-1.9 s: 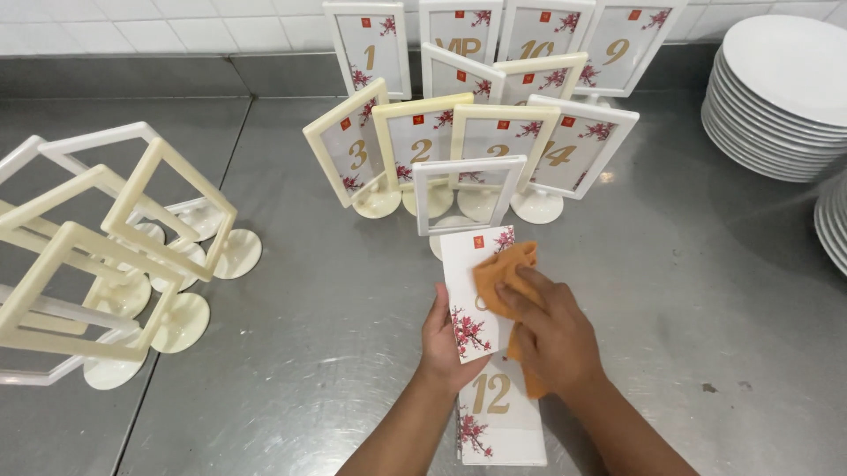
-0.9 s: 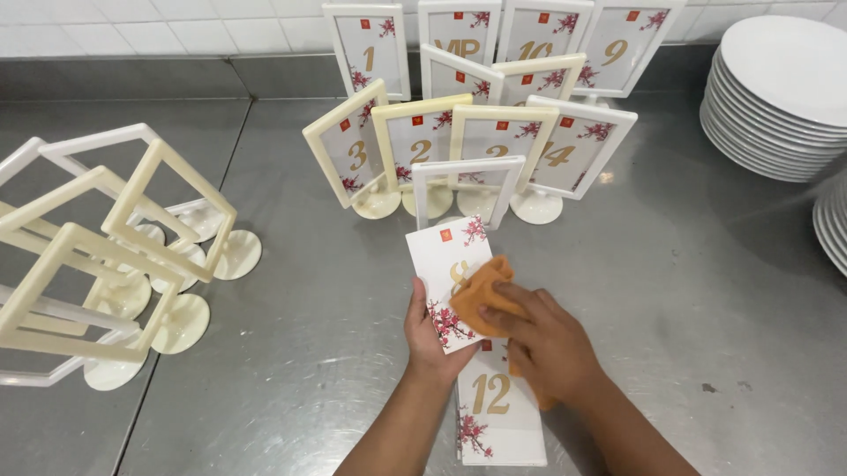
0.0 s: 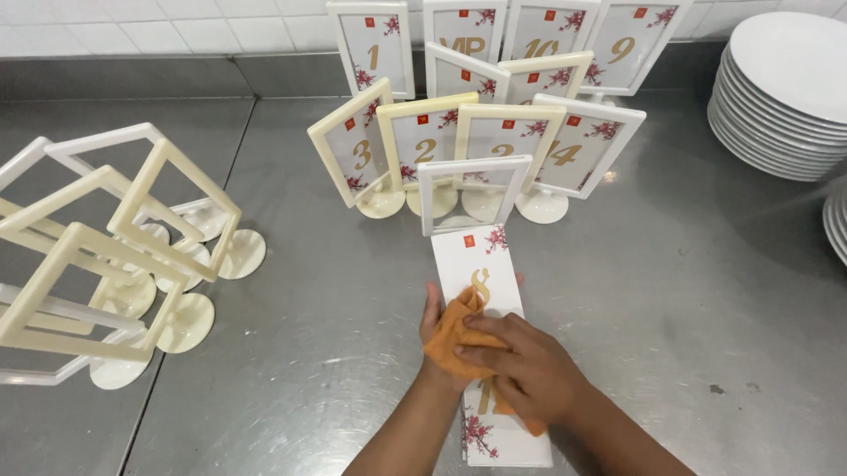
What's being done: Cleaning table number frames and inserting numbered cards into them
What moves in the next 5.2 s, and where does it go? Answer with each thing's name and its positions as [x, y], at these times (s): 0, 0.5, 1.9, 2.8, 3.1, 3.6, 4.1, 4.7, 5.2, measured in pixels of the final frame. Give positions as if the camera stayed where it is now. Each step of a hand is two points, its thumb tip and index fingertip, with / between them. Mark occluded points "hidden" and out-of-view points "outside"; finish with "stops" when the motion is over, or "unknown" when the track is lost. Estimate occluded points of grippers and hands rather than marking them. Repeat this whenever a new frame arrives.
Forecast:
number 8 card: [478, 286] [500, 299] [548, 301] [564, 298] [564, 298] [564, 298] [543, 300] [647, 207] [596, 219]
orange cloth: [466, 344] [485, 321] [567, 300] stops
white sign frame with stand: [470, 198] [470, 198] [470, 198] [464, 229] [471, 275] [471, 276] [441, 260] [436, 264] [456, 271]
left hand: [432, 281]/[493, 270] [451, 284]/[504, 274] [470, 286]/[470, 267] [412, 249]/[408, 230] [425, 268]/[422, 266] [426, 274]/[420, 272] [398, 264]/[392, 264] [398, 259]/[392, 275] [420, 269]/[411, 275]
right hand: [497, 355]/[463, 347] [504, 343]/[473, 328] [578, 281]/[591, 245] [494, 278]/[509, 240] [494, 289]/[500, 268] [507, 288]/[510, 277] [548, 287]/[568, 251] [655, 235]/[681, 217] [608, 246]/[627, 230]

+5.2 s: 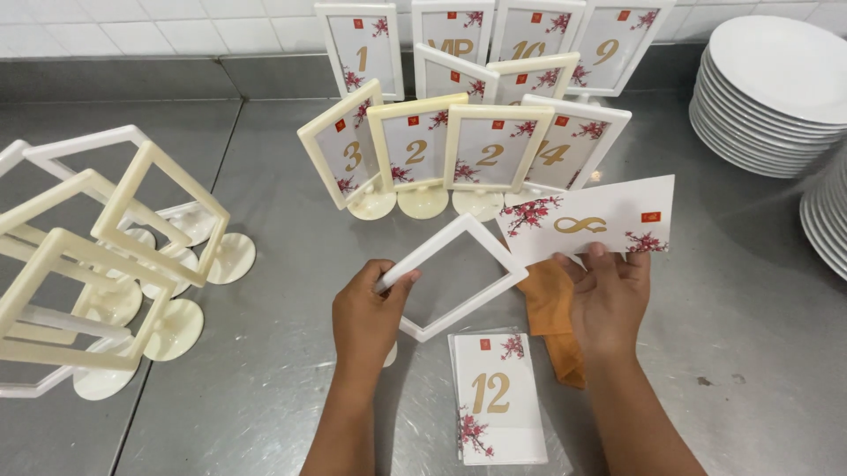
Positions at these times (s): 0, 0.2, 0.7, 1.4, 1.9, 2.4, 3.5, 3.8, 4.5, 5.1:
number 8 card: [586, 222] [572, 226] [531, 243] [485, 268] [484, 237] [474, 249] [455, 198] stops
orange cloth: [551, 311] [551, 311] [551, 311] [551, 311] [551, 311] [551, 311] [551, 311] [551, 311] [539, 277] [489, 281]
white sign frame with stand: [449, 276] [452, 276] [456, 277] [460, 273] [479, 249] [474, 249] [455, 196] stops
clear plastic sheet: hidden hidden hidden hidden hidden [501, 393] [501, 393] [478, 321] [493, 303] [472, 296]
left hand: [413, 274]/[404, 280] [416, 276]/[405, 278] [422, 278]/[409, 277] [423, 281]/[415, 278] [447, 271]/[436, 254] [443, 273]/[439, 262] [477, 323]/[464, 286] [472, 320]/[469, 305] [441, 276]/[503, 275] [441, 281]/[490, 263]
right hand: [598, 249]/[616, 233] [587, 246]/[606, 230] [548, 261]/[572, 238] [544, 261]/[557, 234] [502, 249]/[512, 225] [491, 263]/[498, 239] [499, 328]/[505, 288] [511, 332]/[510, 303] [542, 285]/[543, 258] [517, 325]/[491, 289]

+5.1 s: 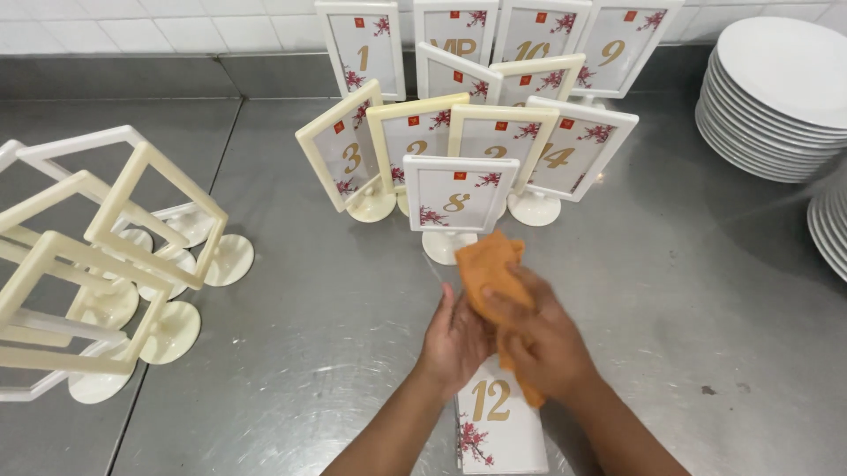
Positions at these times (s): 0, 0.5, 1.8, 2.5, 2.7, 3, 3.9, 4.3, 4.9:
orange cloth: [495, 288] [505, 285] [494, 290] [499, 290] [451, 329] [497, 293] [489, 297] [476, 307] [484, 298]
clear plastic sheet: [474, 297] [475, 297] [474, 300] [467, 303] [454, 306] [455, 305] [459, 309] [459, 309] [471, 306]
left hand: [442, 282]/[492, 263] [452, 294]/[504, 273] [439, 279]/[497, 264] [423, 274]/[469, 250] [414, 277]/[453, 248] [405, 275]/[447, 245] [414, 279]/[458, 250] [415, 279]/[458, 250] [430, 281]/[484, 262]
right hand: [519, 326]/[493, 291] [526, 319]/[500, 290] [511, 327]/[488, 296] [519, 322]/[493, 294] [479, 357]/[451, 348] [518, 324]/[491, 300] [514, 330]/[485, 305] [505, 337]/[474, 318] [511, 330]/[482, 306]

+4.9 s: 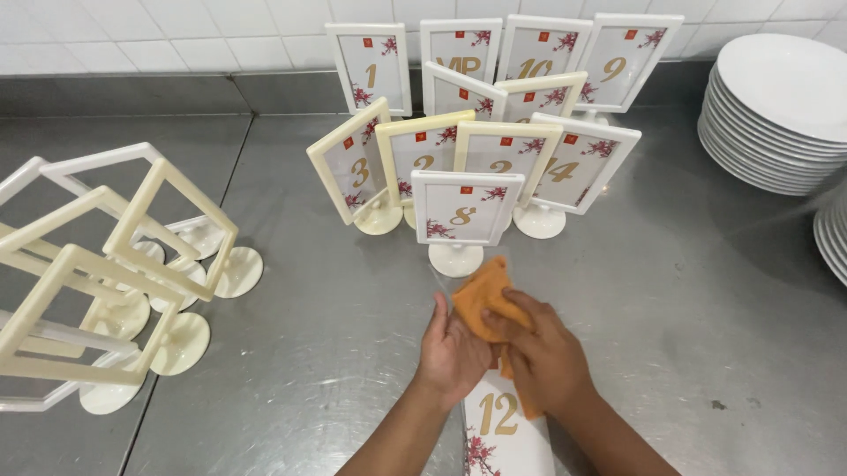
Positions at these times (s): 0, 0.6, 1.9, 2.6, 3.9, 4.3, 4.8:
orange cloth: [490, 309] [521, 293] [549, 285] [568, 310] [539, 284] [477, 320] [489, 313]
clear plastic sheet: [476, 317] [493, 323] [456, 313] [477, 325] [472, 322] [475, 326] [488, 325]
left hand: [436, 292]/[489, 274] [456, 297]/[509, 284] [405, 286]/[449, 257] [452, 293]/[427, 277] [428, 291]/[475, 270] [436, 297]/[487, 278] [453, 303]/[504, 291]
right hand: [517, 342]/[487, 317] [541, 329]/[515, 292] [554, 314]/[546, 281] [507, 341]/[510, 299] [563, 314]/[545, 278] [498, 357]/[478, 339] [509, 347]/[480, 316]

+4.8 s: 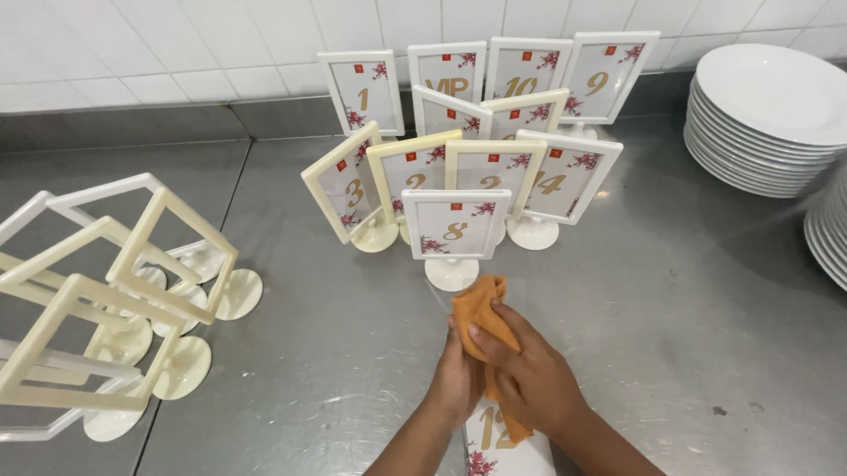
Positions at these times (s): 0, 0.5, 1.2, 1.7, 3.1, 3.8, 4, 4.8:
orange cloth: [486, 327] [494, 324] [509, 313] [484, 326] [469, 347] [458, 363] [488, 329] [547, 298]
clear plastic sheet: [486, 338] [492, 334] [501, 337] [472, 330] [457, 336] [443, 333] [451, 339] [491, 338]
left hand: [450, 318]/[500, 303] [465, 320]/[507, 317] [469, 321]/[509, 317] [445, 310]/[495, 296] [406, 309]/[455, 287] [389, 309]/[438, 279] [393, 307]/[444, 279] [489, 335]/[494, 302]
right hand: [507, 360]/[476, 330] [520, 347]/[494, 318] [529, 340]/[501, 308] [513, 356]/[480, 326] [501, 371]/[462, 352] [493, 381]/[453, 370] [519, 357]/[482, 333] [555, 327]/[539, 285]

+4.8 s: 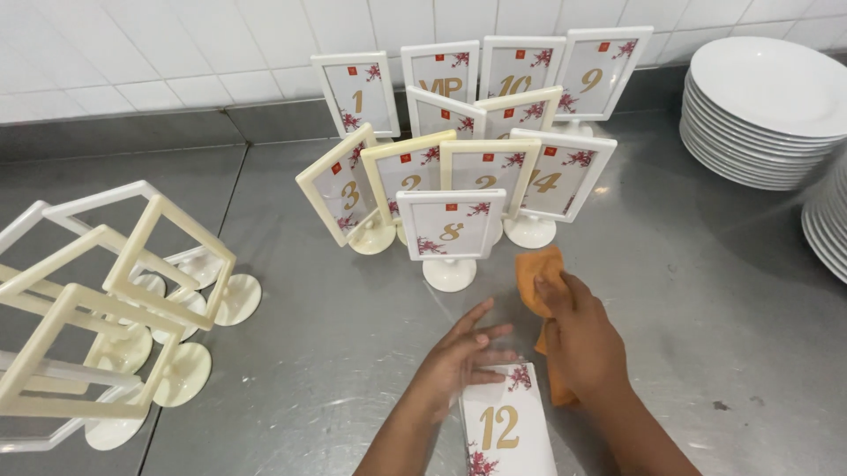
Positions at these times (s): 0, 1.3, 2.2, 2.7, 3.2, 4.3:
number 8 card: [450, 229] [450, 229] [444, 279] [472, 297] [470, 274] [464, 274]
orange cloth: [543, 297] [554, 336] stops
white sign frame with stand: [450, 226] [450, 226] [447, 275] [472, 295] [460, 289] [450, 292]
clear plastic sheet: [490, 337] [556, 322] [556, 322] [556, 322] [562, 311] [609, 242]
left hand: [488, 335]/[493, 302] [432, 302]/[420, 272] [393, 289]/[397, 282] [418, 302]/[421, 307] [407, 303]/[409, 305] [407, 311]/[406, 309]
right hand: [554, 324]/[538, 283] [556, 300]/[565, 260] [480, 315]/[482, 279] [502, 304]/[501, 283] [576, 271]/[572, 255] [640, 258]/[656, 257]

